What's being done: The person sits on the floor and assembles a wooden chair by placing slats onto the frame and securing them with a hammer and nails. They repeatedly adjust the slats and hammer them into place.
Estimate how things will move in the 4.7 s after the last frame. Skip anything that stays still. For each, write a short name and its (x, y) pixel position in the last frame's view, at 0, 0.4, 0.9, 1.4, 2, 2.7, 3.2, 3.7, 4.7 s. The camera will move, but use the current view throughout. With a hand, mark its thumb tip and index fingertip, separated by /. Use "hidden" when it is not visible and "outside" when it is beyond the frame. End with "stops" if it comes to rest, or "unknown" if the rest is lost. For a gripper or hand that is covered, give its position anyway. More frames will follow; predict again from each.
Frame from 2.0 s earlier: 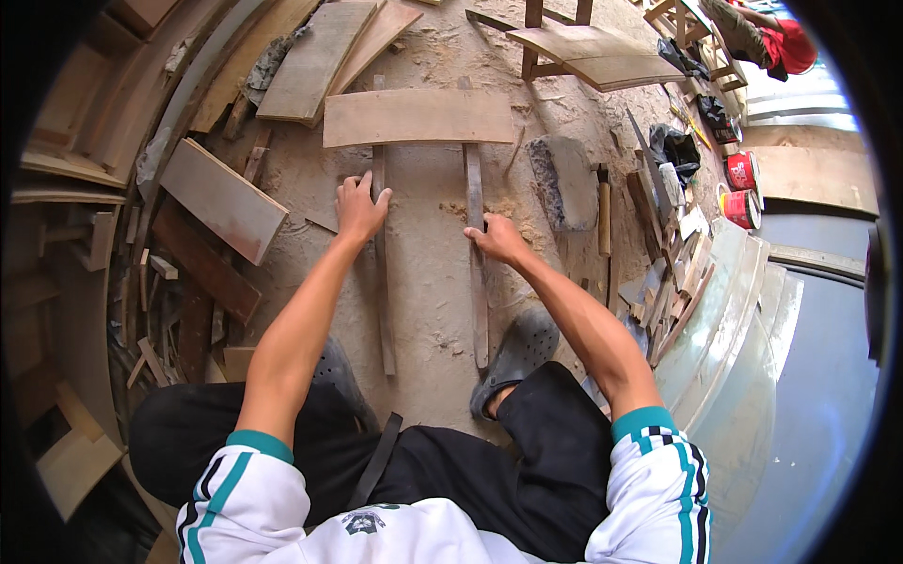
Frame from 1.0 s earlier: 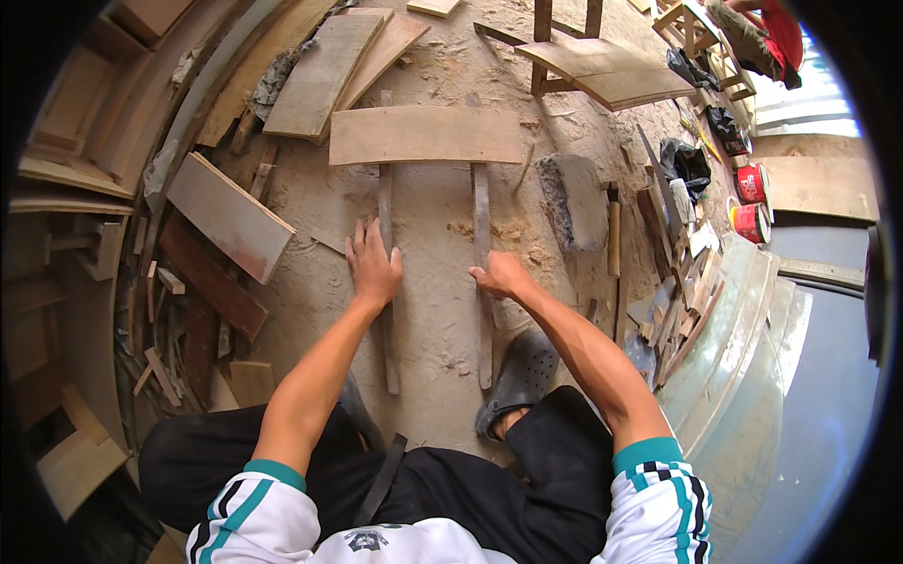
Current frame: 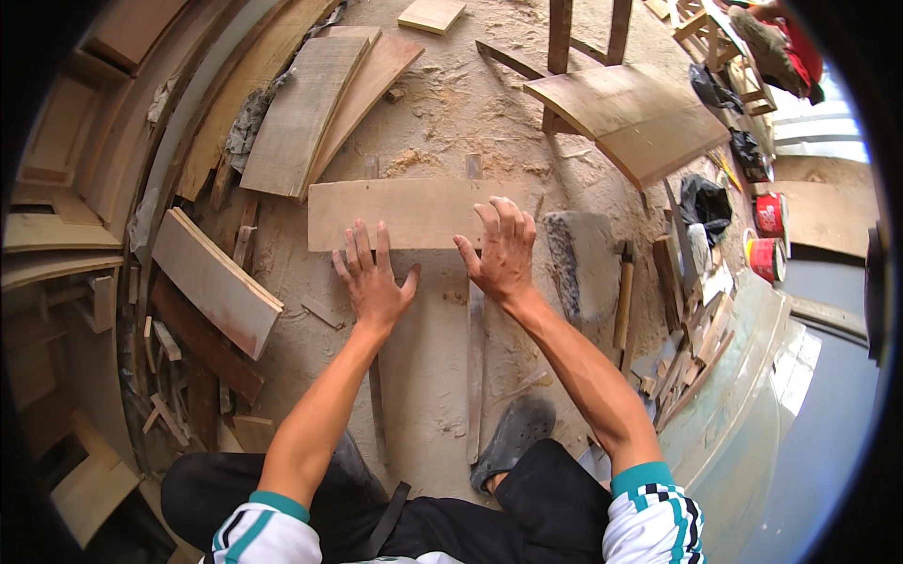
grey slat: (214, 283) (214, 283) (214, 283) (214, 283) (214, 283) (214, 283) (214, 283) (208, 270) (172, 324)
left hand: (412, 268)/(380, 225) (416, 279)/(381, 234) (412, 281)/(383, 236) (412, 281)/(381, 235) (414, 288)/(388, 241) (415, 280)/(390, 232) (386, 261)/(365, 223) (268, 261)/(209, 280) (252, 282)/(209, 273)
right hand: (460, 242)/(480, 207) (445, 271)/(461, 213) (452, 284)/(459, 218) (461, 272)/(456, 216) (471, 265)/(460, 216) (472, 258)/(462, 211) (467, 254)/(458, 202) (445, 267)/(466, 196) (434, 264)/(462, 198)

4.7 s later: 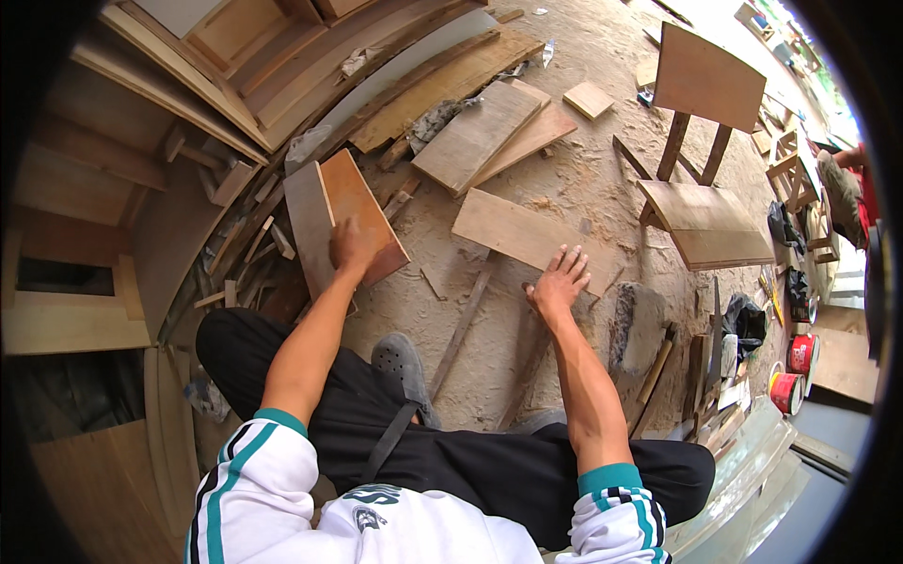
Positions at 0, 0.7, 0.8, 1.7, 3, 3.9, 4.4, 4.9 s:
wooden frame of two rails with a pale slat: (533, 240) (533, 240) (533, 240) (528, 241) (488, 211) (550, 160) (555, 227) (531, 266)
slat with one orange face: (363, 211) (339, 206) (361, 197) (404, 170) (365, 171) stops
grey slat: (310, 228) (286, 225) stops
left hand: (378, 237)/(343, 214) (352, 225)/(340, 219) (356, 224)/(354, 218) (388, 238)/(382, 203) (409, 130)/(445, 150) (417, 83)/(452, 103) (490, 172)/(473, 186) (479, 229)/(456, 226)
right hand: (525, 287)/(564, 246) (520, 280)/(557, 249) (528, 273)/(564, 251) (589, 259)/(612, 259) (531, 224)/(552, 197) (641, 178)/(671, 165) (633, 250)/(643, 260) (584, 291)/(604, 293)

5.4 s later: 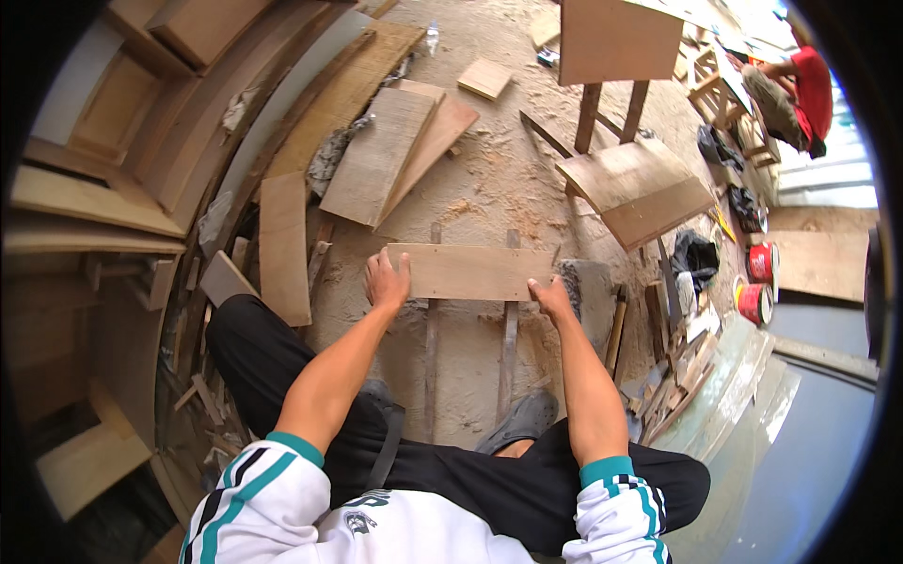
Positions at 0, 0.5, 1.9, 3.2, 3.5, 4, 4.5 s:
slat with one orange face: (284, 247) (285, 248) (469, 331) stops
left hand: (406, 255)/(381, 245) (312, 266)/(256, 256) (379, 294)/(368, 290) (390, 294)/(386, 283) (397, 289)/(383, 283) (455, 318)/(448, 291) (457, 320)/(432, 284)
right hand: (532, 283)/(546, 277) (528, 272)/(542, 268) (542, 309)/(541, 304) (541, 305)/(544, 293) (540, 303)/(543, 294) (484, 317)/(496, 293) (468, 321)/(493, 293)

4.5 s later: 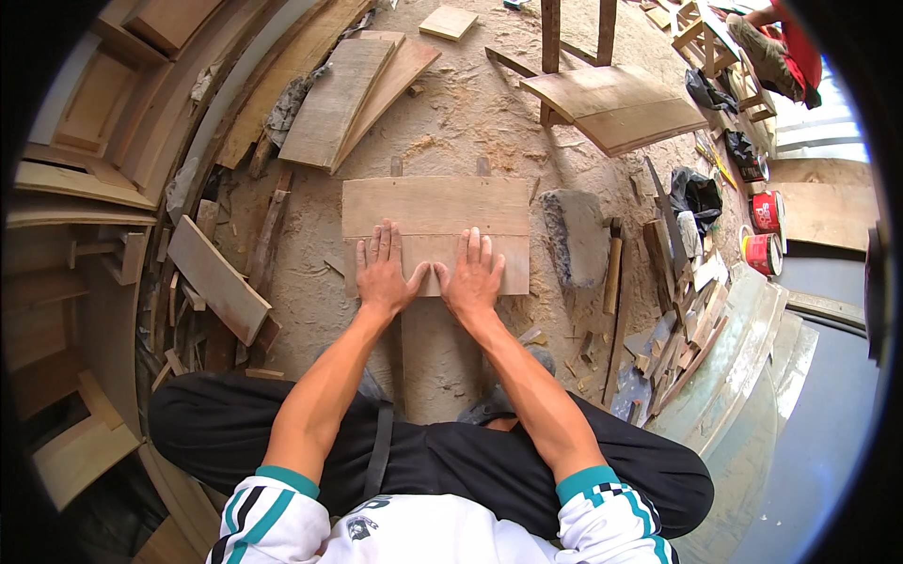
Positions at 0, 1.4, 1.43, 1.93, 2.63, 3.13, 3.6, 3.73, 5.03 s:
slat with one orange face: (435, 262) (410, 268) (414, 267) (430, 276) (439, 266) stops
left hand: (424, 265)/(394, 227) (373, 276)/(386, 278) (371, 278)/(384, 283) (345, 256)/(339, 249) (351, 240)/(346, 233) (347, 240)/(342, 233) (345, 238)/(343, 237) (345, 238)/(343, 237) (355, 241)/(350, 236)
right hand: (438, 266)/(463, 232) (495, 274)/(489, 267) (498, 280)/(492, 271) (512, 262)/(517, 251) (521, 248)/(526, 232) stops

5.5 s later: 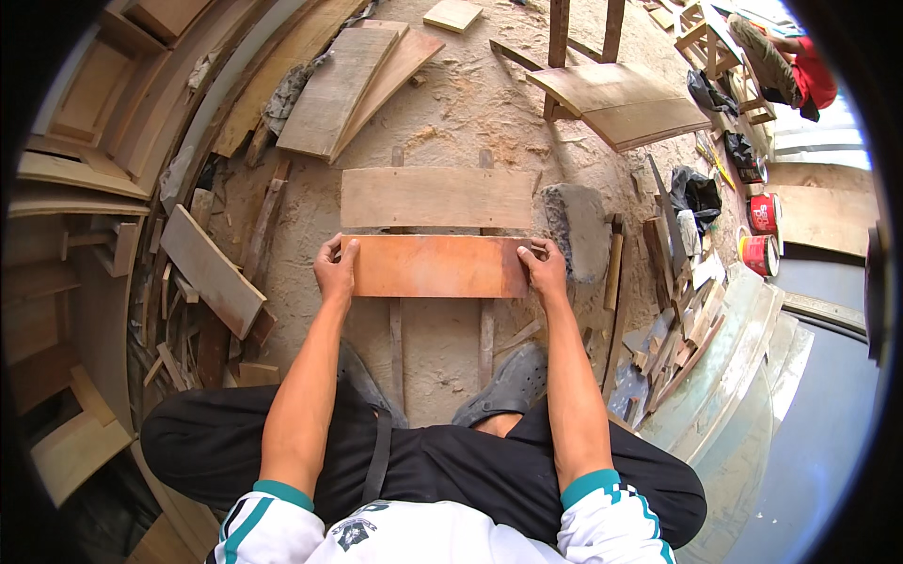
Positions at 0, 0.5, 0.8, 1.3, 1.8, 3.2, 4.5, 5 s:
grey slat: (212, 272) (212, 272) (212, 272) (212, 272) (212, 272) (212, 272) (200, 245) (445, 340)
left hand: (355, 242)/(341, 234) (355, 251)/(343, 243) (359, 254)/(336, 240) (430, 251)/(426, 211) (428, 266)/(425, 229) (424, 248)/(421, 210) (286, 294)/(223, 290) (373, 376)/(395, 340)
right hand: (520, 249)/(529, 242) (519, 259)/(529, 250) (524, 258)/(540, 245) (439, 262)/(466, 223) (435, 270)/(462, 230) (430, 255)/(454, 217) (428, 232)/(451, 209) (526, 293)/(528, 293)

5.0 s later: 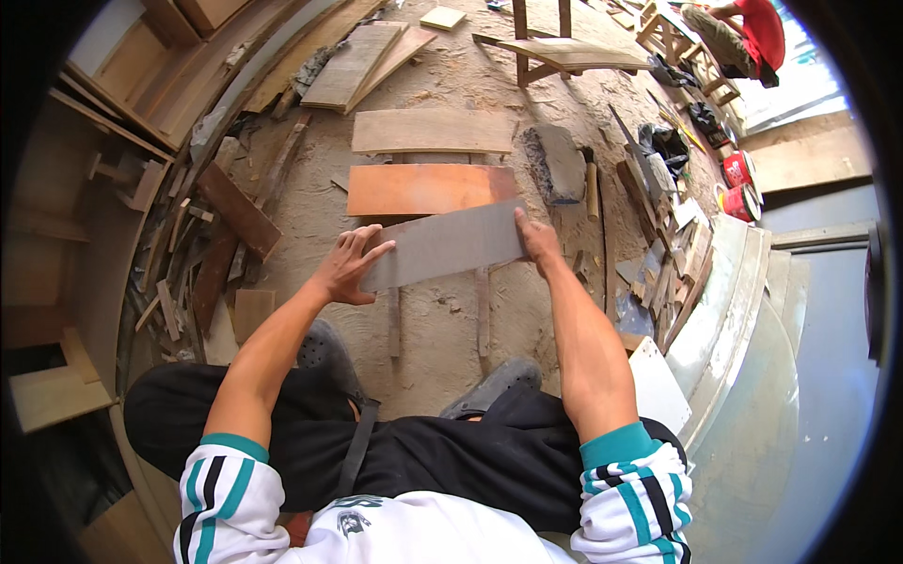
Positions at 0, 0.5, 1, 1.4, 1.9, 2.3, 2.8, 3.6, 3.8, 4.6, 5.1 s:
dark brown slat: (238, 210) (238, 210) (238, 210) (238, 210) (231, 195) (234, 201) (350, 188) (455, 273) (461, 316) (427, 331) (436, 333)
left hand: (369, 294)/(393, 242) (371, 258)/(355, 219) (352, 234)/(350, 232) (354, 236)/(354, 234) (271, 210)/(230, 216) (273, 217)/(235, 240) (385, 188)/(360, 210) (393, 257)/(384, 270) (408, 296)/(398, 307) (364, 323)/(362, 318) (379, 328)/(369, 313)
right hand: (514, 211)/(518, 226) (512, 248)/(523, 251) (511, 243)/(517, 237) (512, 245)/(519, 238) (532, 233)/(534, 236) (516, 205)/(524, 201) (404, 203)/(394, 203) (561, 270)/(554, 272) (561, 306)/(555, 312) (503, 310)/(511, 307) (509, 320)/(512, 310)

